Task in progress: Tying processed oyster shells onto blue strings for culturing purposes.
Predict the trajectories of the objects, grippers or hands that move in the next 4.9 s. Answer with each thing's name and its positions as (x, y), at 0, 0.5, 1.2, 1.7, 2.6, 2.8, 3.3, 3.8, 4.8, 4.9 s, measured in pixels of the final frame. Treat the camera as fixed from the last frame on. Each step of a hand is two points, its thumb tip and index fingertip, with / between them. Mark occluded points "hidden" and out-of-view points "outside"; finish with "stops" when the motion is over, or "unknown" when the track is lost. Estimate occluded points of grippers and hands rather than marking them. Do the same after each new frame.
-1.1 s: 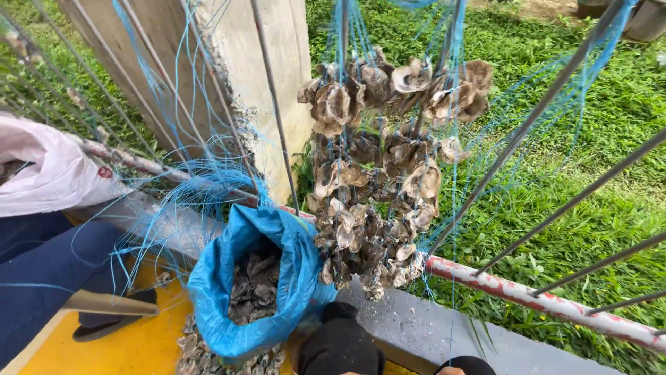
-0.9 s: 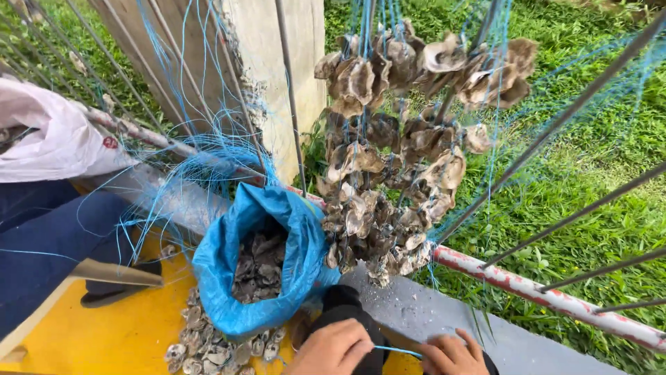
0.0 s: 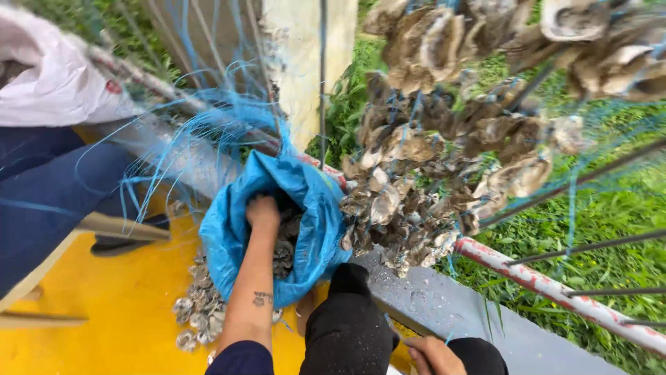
pale rough oyster shell: hidden (277, 187) (395, 190) (463, 187) (467, 222) (481, 234) (517, 266) (522, 279) (475, 209) (475, 204)
blue string strand: (447, 340) (397, 331) (495, 273) (524, 258) (521, 248) (518, 247) (500, 237) (522, 248) (486, 262) (486, 261)
left hand: (276, 206)/(272, 202) (277, 187)/(271, 181) (373, 185)/(378, 169) (445, 192)/(466, 187) (454, 224)/(482, 217) (469, 234)/(487, 211) (498, 256)/(500, 239) (522, 279)/(524, 254) (487, 223)/(475, 201) (492, 213)/(486, 189)
right hand: (416, 346)/(414, 340) (413, 345)/(412, 338) (508, 298)/(509, 287) (543, 281)/(543, 269) (535, 268)/(537, 258) (530, 265)/(532, 254) (531, 257)/(521, 242) (527, 272)/(519, 264) outside outside

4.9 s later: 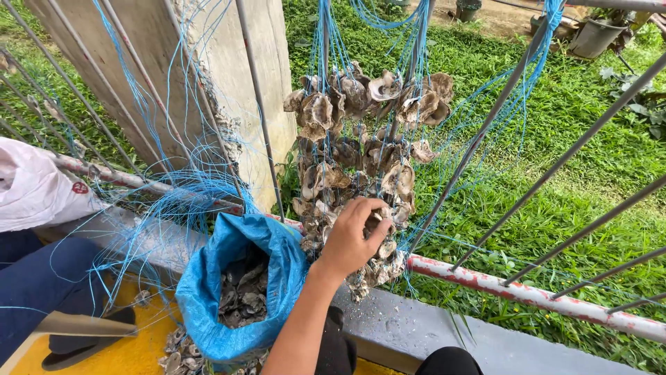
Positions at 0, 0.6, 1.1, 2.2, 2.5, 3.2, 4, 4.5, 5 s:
pale rough oyster shell: (378, 218) (401, 192) (382, 167) (398, 110) (390, 88) (384, 78) (380, 68) stops
blue string strand: (401, 260) (413, 210) (392, 171) (433, 123) (464, 82) (419, 18) (398, 43) (395, 53) (405, 46)
left hand: (390, 222)/(382, 206) (403, 199)/(400, 184) (384, 176)/(385, 163) (413, 119)/(402, 97) (403, 93)/(394, 72) (395, 88)/(389, 76) (388, 75)/(382, 56) (388, 75)/(387, 60) (396, 76)/(388, 61)
right hand: outside (418, 226)/(425, 195) (399, 183)/(391, 167) (453, 123)/(452, 121) (457, 88)/(453, 86) (446, 22)/outside (412, 45)/(404, 44) (401, 59)/(400, 48) (414, 52)/(414, 52)

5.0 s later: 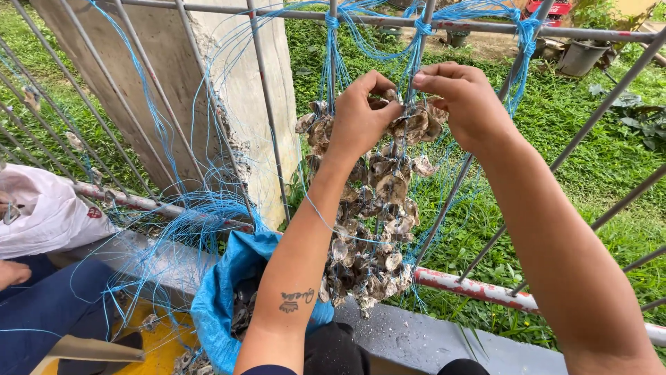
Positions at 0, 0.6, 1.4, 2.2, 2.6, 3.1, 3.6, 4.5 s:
pale rough oyster shell: (383, 99) (380, 99) (375, 103) (374, 105) (378, 107) (380, 114) (377, 138) (377, 138)
blue string strand: (409, 77) (420, 97) (414, 168) (426, 213) (423, 240) (401, 257) (407, 260) (430, 271)
left hand: (401, 105)/(393, 91) (396, 104)/(390, 93) (394, 107)/(388, 97) (392, 106)/(389, 96) (396, 108)/(394, 98) (396, 116)/(396, 106) (393, 223)/(381, 205) (384, 264)/(383, 263)
right hand: (418, 83)/(418, 82) (438, 97)/(430, 107) (430, 194)/(411, 185) (437, 259)/(419, 266) (437, 295)/(417, 295) (403, 314)/(392, 317) (419, 276)/(406, 276) (507, 258)/(495, 260)

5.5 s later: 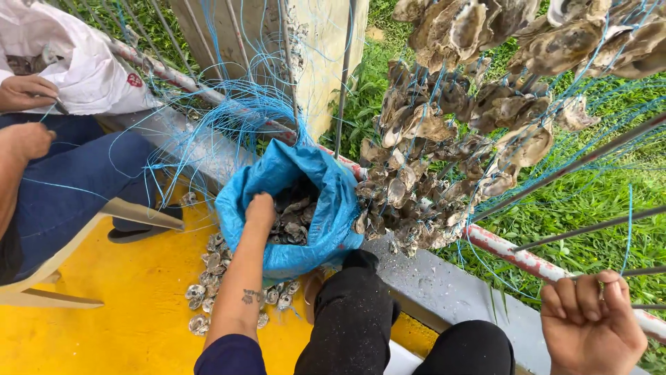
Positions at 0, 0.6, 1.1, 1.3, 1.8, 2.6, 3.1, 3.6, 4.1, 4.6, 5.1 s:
flat dark oyster shell: hidden hidden (291, 170) (326, 170) (431, 207) (469, 219) (469, 221) (469, 224) (467, 225) (470, 227) (473, 233)
blue string strand: (628, 250) (614, 271) (589, 259) (542, 281) (493, 290) (478, 289) (482, 291) (480, 290) (476, 292) (502, 286) (512, 283)
left hand: (267, 204)/(265, 198) (275, 203)/(273, 196) (297, 180)/(284, 167) (321, 181)/(310, 171) (414, 211)/(409, 202) (448, 223)/(445, 214) (447, 225)/(446, 215) (447, 228)/(446, 217) (445, 228)/(443, 219) (444, 228)/(447, 221) (449, 233)/(451, 224)
right hand: (619, 287)/(607, 292) (607, 307)/(596, 311) (589, 305)/(574, 301) (552, 306)/(540, 296) (505, 303)/(503, 294) (496, 311)/(493, 304) (499, 313)/(495, 306) (498, 311)/(495, 305) (494, 311)/(491, 305) (519, 307)/(512, 302) (534, 307)/(528, 299)

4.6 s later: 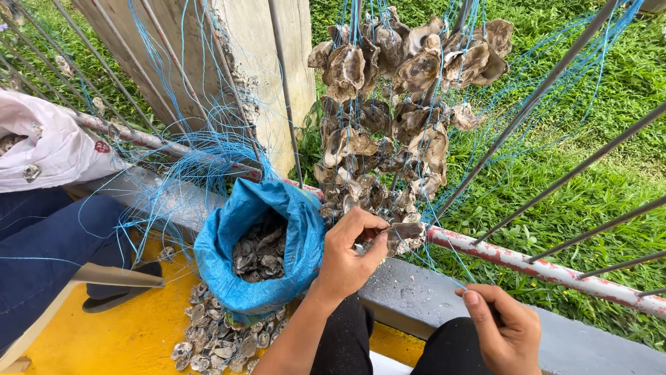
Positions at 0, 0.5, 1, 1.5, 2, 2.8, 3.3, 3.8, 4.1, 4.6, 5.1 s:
flat dark oyster shell: (405, 230) (409, 234) (411, 238) (436, 270) (435, 272) (429, 287) (393, 210) (414, 161) (425, 173) (420, 154) (422, 149)
blue string strand: (453, 279) (460, 274) (447, 276) (440, 266) (433, 265) (452, 263) (595, 299) (547, 281) (464, 223) (444, 178) (446, 175)
left hand: (385, 235)/(384, 228) (390, 238)/(389, 230) (393, 243)/(394, 234) (415, 273)/(426, 265) (428, 294)/(441, 279) (442, 303)/(440, 279) (399, 214)/(400, 205) (419, 173)/(416, 145) (429, 184)/(428, 157) (426, 163)/(426, 144) (426, 151)/(423, 137)
right hand: (470, 295)/(465, 292) (481, 292)/(476, 286) (470, 293)/(466, 286) (444, 280)/(446, 279) (461, 272)/(438, 265) (474, 281)/(470, 278) outside outside (488, 312)/(492, 231) (456, 195)/(451, 188) (462, 195)/(461, 190)

